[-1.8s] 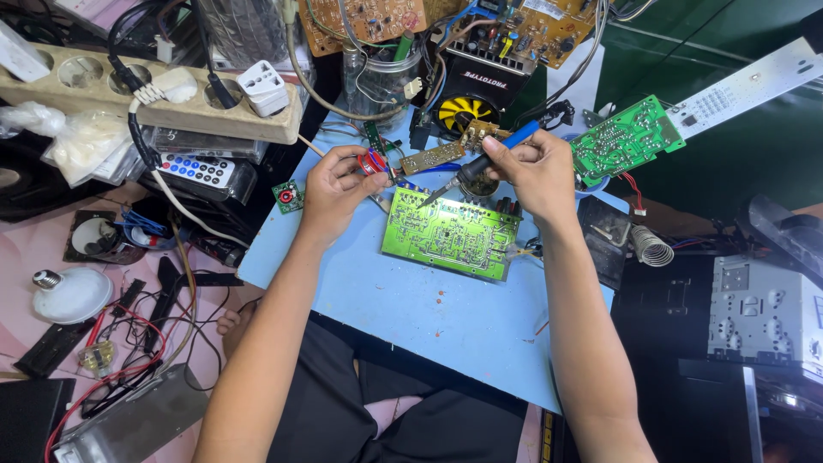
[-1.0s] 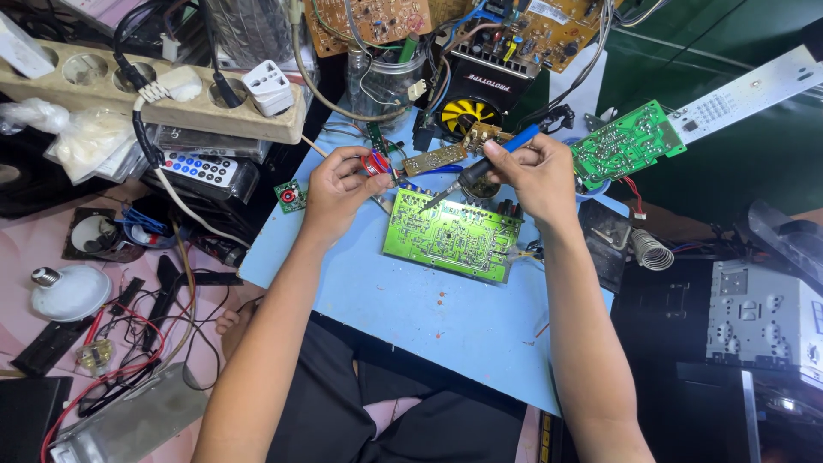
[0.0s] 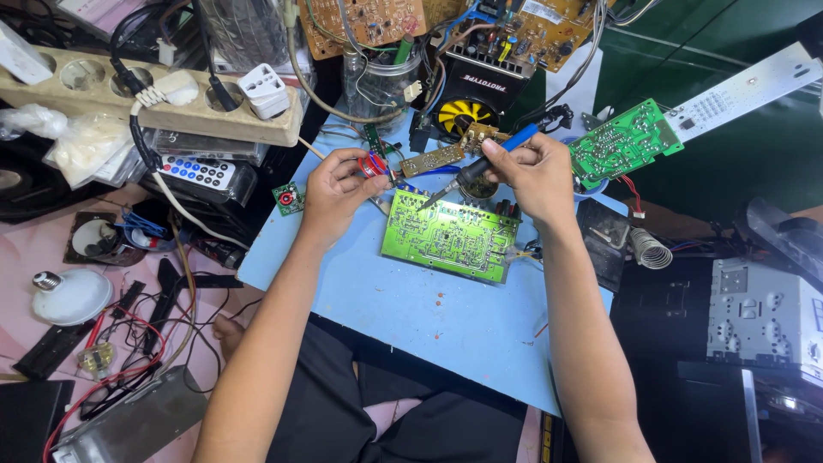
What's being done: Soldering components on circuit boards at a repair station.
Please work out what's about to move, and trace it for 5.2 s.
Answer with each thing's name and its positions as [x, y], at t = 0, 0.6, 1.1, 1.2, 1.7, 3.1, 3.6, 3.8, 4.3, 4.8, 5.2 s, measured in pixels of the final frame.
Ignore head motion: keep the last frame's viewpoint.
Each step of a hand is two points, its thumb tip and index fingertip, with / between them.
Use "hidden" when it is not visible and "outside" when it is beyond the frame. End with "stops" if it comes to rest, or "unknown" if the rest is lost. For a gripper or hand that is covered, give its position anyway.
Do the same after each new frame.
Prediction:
blue-handled soldering iron: [492, 156] [493, 155] [501, 150] [502, 149] [502, 149] [503, 150] [506, 148] [503, 149] [500, 152] [506, 150] [508, 150]
left hand: [387, 178]/[369, 157] [386, 179]/[369, 157] [379, 179]/[373, 158] [376, 176]/[372, 158] [375, 186]/[371, 160] [355, 167]/[360, 164] [357, 158]/[367, 142] [362, 164]/[373, 150] [365, 166]/[364, 160] [375, 175]/[372, 152] [368, 169]/[368, 149]
right hand: [485, 143]/[499, 155] [486, 143]/[500, 153] [494, 140]/[504, 144] [495, 139]/[503, 143] [497, 139]/[501, 141] [498, 137]/[504, 140] [499, 138]/[505, 139] [497, 137]/[503, 139] [497, 142]/[502, 141] [503, 138]/[508, 140] [505, 138]/[509, 139]

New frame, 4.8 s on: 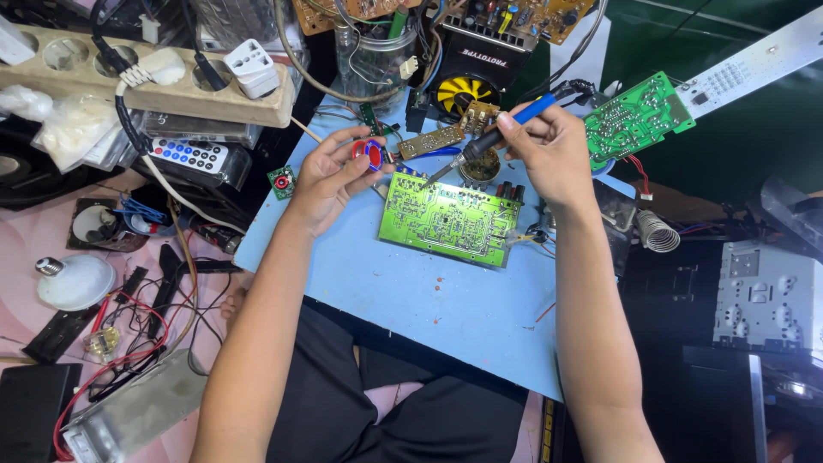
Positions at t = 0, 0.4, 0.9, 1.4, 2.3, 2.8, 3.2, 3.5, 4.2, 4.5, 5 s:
blue-handled soldering iron: [505, 129] [508, 128] [512, 126] [508, 130] [494, 129] stops
red and blue solder spool: [368, 156] [362, 148] [348, 141] [355, 148] [352, 141] [360, 142] [348, 143] [337, 136] [343, 138] [332, 136] [338, 149]
left hand: [369, 156]/[367, 133] [362, 150]/[363, 130] [358, 153]/[350, 123] [371, 163]/[351, 134] [360, 151]/[354, 127] [369, 150]/[351, 128] [361, 148]/[344, 135] [339, 140]/[330, 121] [361, 148]/[346, 118] [343, 140]/[345, 129] [333, 139]/[337, 117]
right hand: [502, 116]/[507, 118] [504, 115]/[509, 117] [508, 113]/[513, 113] [502, 117]/[507, 117] [490, 125]/[500, 109] [482, 129]/[490, 115] [479, 133]/[488, 129] stops

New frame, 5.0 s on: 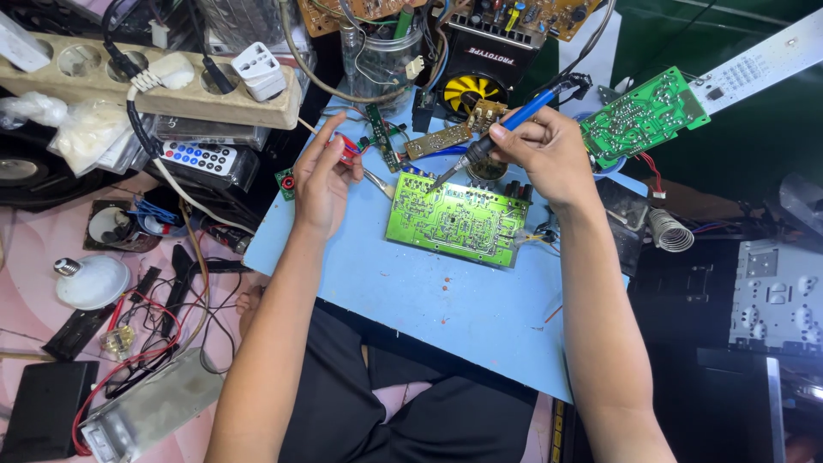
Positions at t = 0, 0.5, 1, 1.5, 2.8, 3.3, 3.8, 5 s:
blue-handled soldering iron: [502, 130] [503, 130] [502, 129] hidden [487, 135] [492, 131] [493, 133] [485, 135]
red and blue solder spool: [345, 149] [338, 147] [353, 150] [357, 147] [367, 157] [358, 149] [360, 150] [370, 155]
left hand: [340, 140]/[344, 117] [358, 150]/[348, 125] [374, 163]/[357, 136] [367, 157]/[361, 137] [392, 169]/[375, 134] [376, 157]/[362, 127] [367, 152]/[360, 119] [385, 171]/[373, 134]

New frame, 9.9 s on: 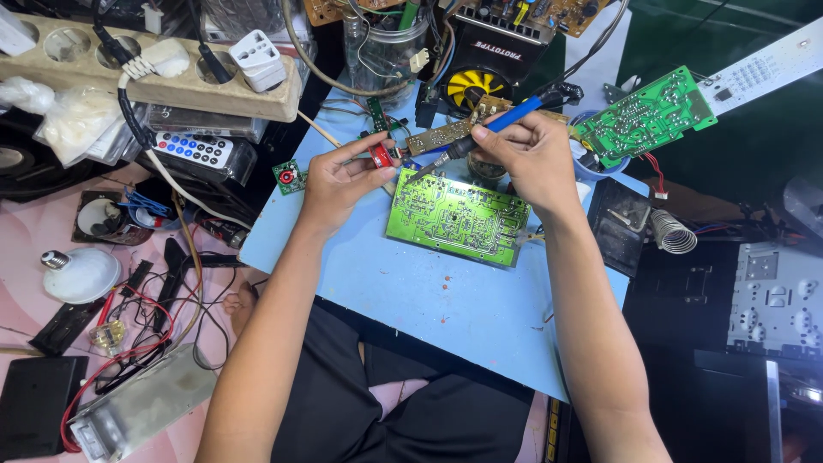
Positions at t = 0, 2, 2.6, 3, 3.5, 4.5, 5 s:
blue-handled soldering iron: [486, 132] [491, 135] [498, 134] [503, 132] [526, 125] [532, 121] [540, 119]
right hand: [474, 128]/[485, 124] [485, 132]/[493, 132] [490, 132]/[491, 119] [495, 130]/[500, 119] [514, 111]/[532, 119] [520, 110]/[531, 113] [532, 107]/[538, 110]

